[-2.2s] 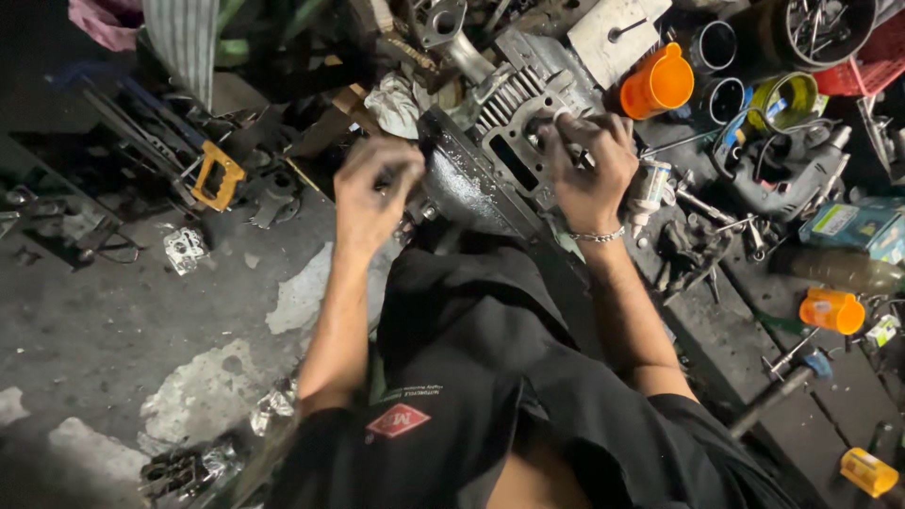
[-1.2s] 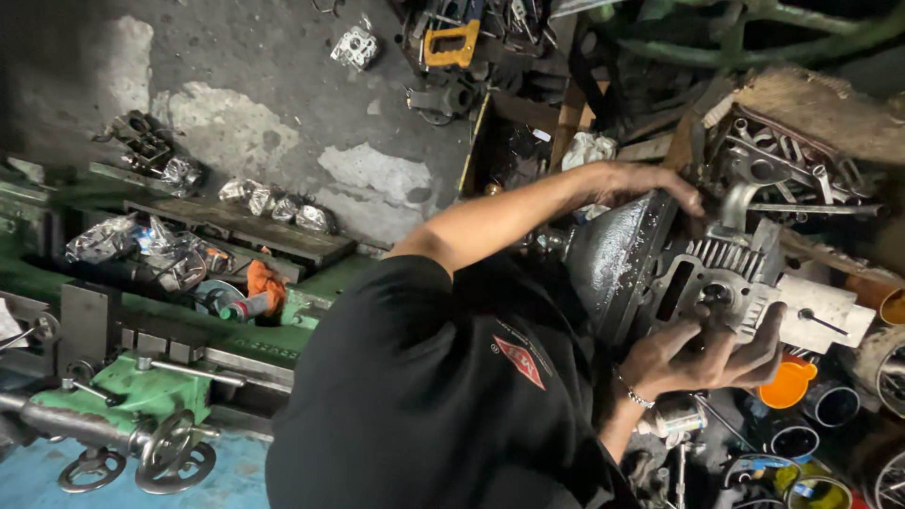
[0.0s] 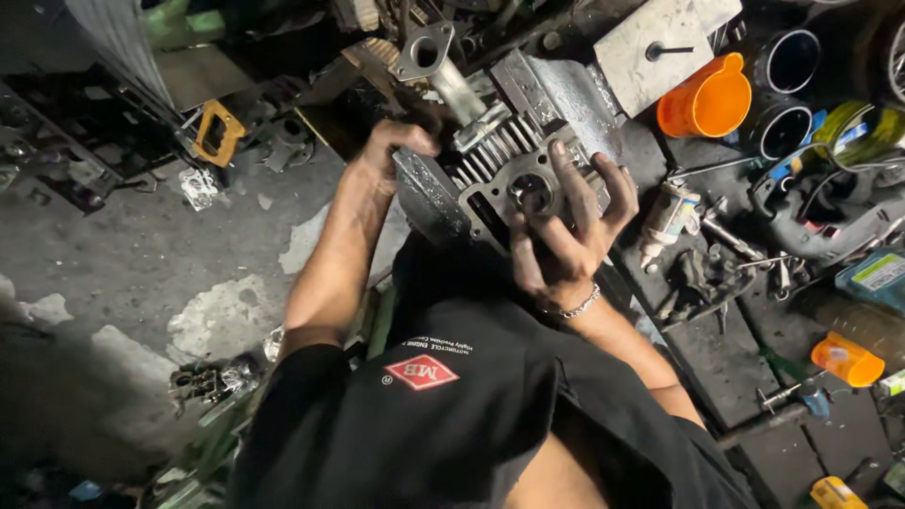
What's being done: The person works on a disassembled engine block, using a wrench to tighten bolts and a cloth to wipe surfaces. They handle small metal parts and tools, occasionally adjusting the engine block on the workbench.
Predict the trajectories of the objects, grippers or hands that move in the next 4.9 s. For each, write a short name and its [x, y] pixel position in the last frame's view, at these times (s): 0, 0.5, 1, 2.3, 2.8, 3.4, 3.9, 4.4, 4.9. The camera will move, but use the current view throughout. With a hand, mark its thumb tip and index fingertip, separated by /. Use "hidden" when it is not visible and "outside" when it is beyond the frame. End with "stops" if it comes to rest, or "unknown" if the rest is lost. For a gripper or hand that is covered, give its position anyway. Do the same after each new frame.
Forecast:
small engine valve: [529, 195] [538, 197] [540, 195] [674, 286] [604, 222] [617, 231] hidden hidden hidden
left hand: [415, 141]/[426, 142] [410, 145]/[426, 146] [418, 146]/[432, 146] [405, 104]/[422, 99] [397, 94]/[399, 98] [369, 104]/[362, 91] [395, 105]/[389, 105] [408, 95]/[415, 100] [416, 66]/[411, 76]
right hand: [514, 221]/[532, 213] [523, 215]/[536, 208] [529, 215]/[536, 203] [642, 262]/[672, 245] [612, 237]/[622, 235] [648, 231]/[678, 233] [699, 150]/[702, 139] [716, 85]/[732, 70] [719, 82]/[741, 56]

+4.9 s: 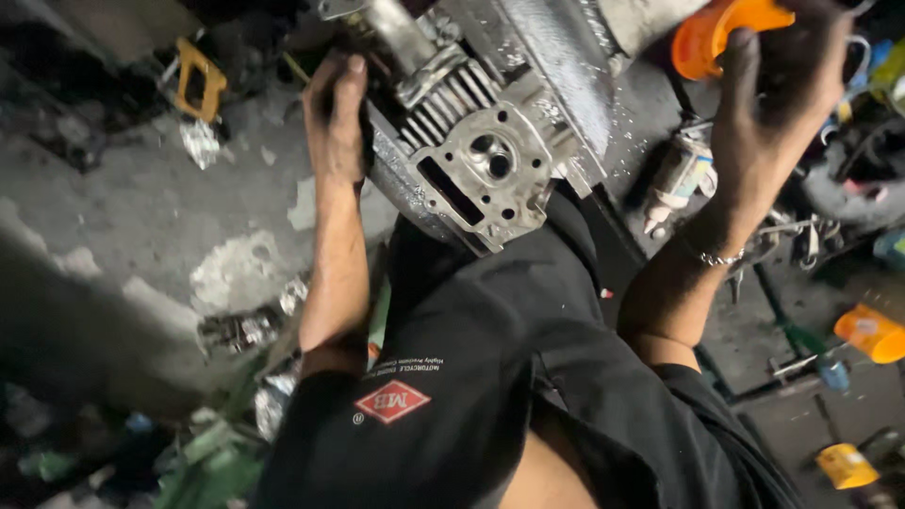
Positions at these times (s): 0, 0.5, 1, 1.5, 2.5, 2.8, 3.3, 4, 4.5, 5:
white squeeze bottle: [682, 177] [682, 177] [682, 177] [682, 177] [682, 177] [682, 177] [682, 177] [697, 167] [804, 122] [804, 122]
dirty striped rag: [722, 262] [722, 262] [722, 262] [722, 262] [722, 262] [722, 262] [722, 262] [842, 290] [869, 299] [904, 304]
metal T-handle tool: hidden hidden [766, 227] [766, 227] [766, 227] [766, 227] [766, 227] [766, 227] [766, 227] [768, 268]
small blue valve seat cutter: hidden hidden hidden hidden hidden hidden hidden [750, 265] [750, 265] [782, 262]
small engine valve: hidden hidden hidden hidden outside outside [541, 0] stops
left hand: [348, 69]/[352, 74] [303, 36]/[334, 43] [348, 33]/[361, 14] [343, 11]/[346, 4] [476, 180]/[451, 157] [536, 237]/[540, 225] [637, 227]/[669, 199] [641, 178]/[640, 127] [758, 268]/[757, 240] [777, 242]/[760, 225]
right hand: [741, 46]/[772, 8] [765, 148]/[772, 146] [675, 120]/[683, 116] outside outside unknown

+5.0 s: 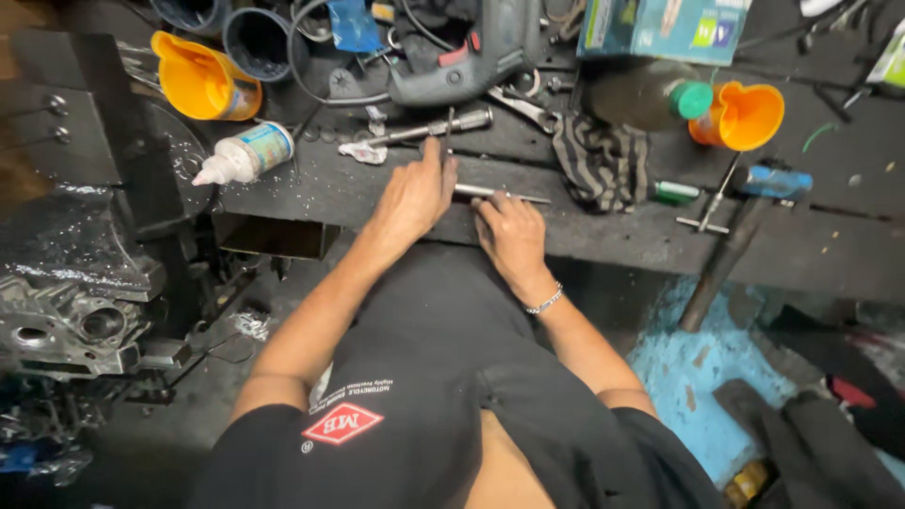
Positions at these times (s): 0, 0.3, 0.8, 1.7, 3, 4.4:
metal T-handle tool: [481, 191] [472, 186] [359, 221] [241, 307] [252, 316] [247, 342]
small blue valve seat cutter: [431, 198] [438, 188] [453, 169] [232, 280] [256, 286] [232, 342]
left hand: [452, 165]/[434, 155] [452, 171]/[436, 173] [318, 256]/[279, 270] [205, 351]/[214, 346] [217, 365]/[231, 377] [232, 366]/[246, 388]
right hand: [477, 218]/[477, 206] [468, 212]/[476, 204] [463, 153]/[472, 139] [259, 252]/[255, 246] [229, 257]/[259, 263] [204, 321]/[248, 327]

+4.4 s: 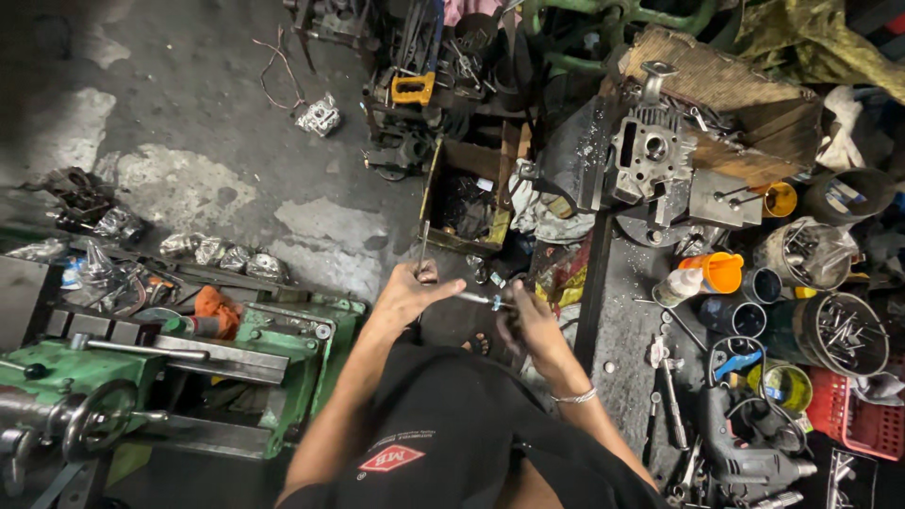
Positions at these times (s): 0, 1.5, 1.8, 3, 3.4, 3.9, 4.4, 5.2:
metal T-handle tool: [470, 296] [477, 301] [478, 298] [477, 293] [478, 294] [481, 293] [511, 295] [485, 242]
small blue valve seat cutter: [496, 303] [505, 309] [503, 307] [505, 303] [503, 304] [504, 302] [531, 306] [501, 268]
left hand: [458, 286]/[424, 287] [469, 284]/[427, 286] [470, 284]/[429, 286] [469, 273]/[425, 279] [469, 271]/[425, 279] [472, 273]/[430, 279] [506, 271]/[462, 272] [496, 209]/[453, 202]
right hand: [517, 288]/[501, 312] [515, 313]/[513, 290] [505, 316]/[509, 305] [528, 285]/[521, 332] [531, 280]/[522, 320] [524, 283]/[523, 324] [557, 300]/[544, 335] [526, 267]/[489, 280]

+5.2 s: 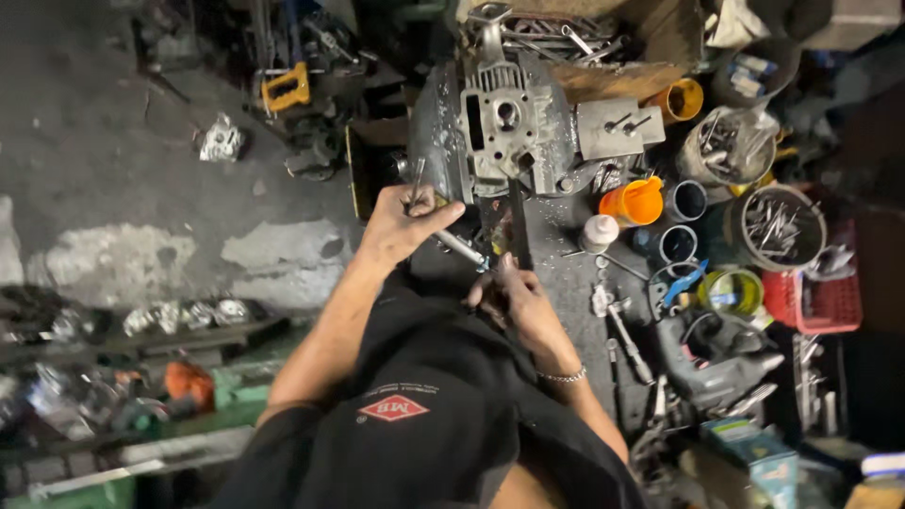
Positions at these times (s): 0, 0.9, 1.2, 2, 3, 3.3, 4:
metal T-handle tool: [458, 245] [458, 195] [450, 179] [447, 170] [477, 110] [478, 146] [477, 181]
small blue valve seat cutter: [484, 263] [450, 169] [443, 157] [442, 160] [470, 99] [474, 140] [468, 152]
left hand: [456, 207]/[410, 217] [345, 72]/[354, 62] [371, 100]/[379, 90] [366, 87]/[379, 70] [418, 158]/[413, 173] [382, 178]/[382, 93] [588, 132]/[572, 127]
right hand: [508, 256]/[475, 277] [458, 219]/[464, 179] [451, 215]/[444, 163] [438, 188]/[450, 167] [490, 135]/[495, 102] [465, 175]/[495, 161] [533, 198]/[560, 198]

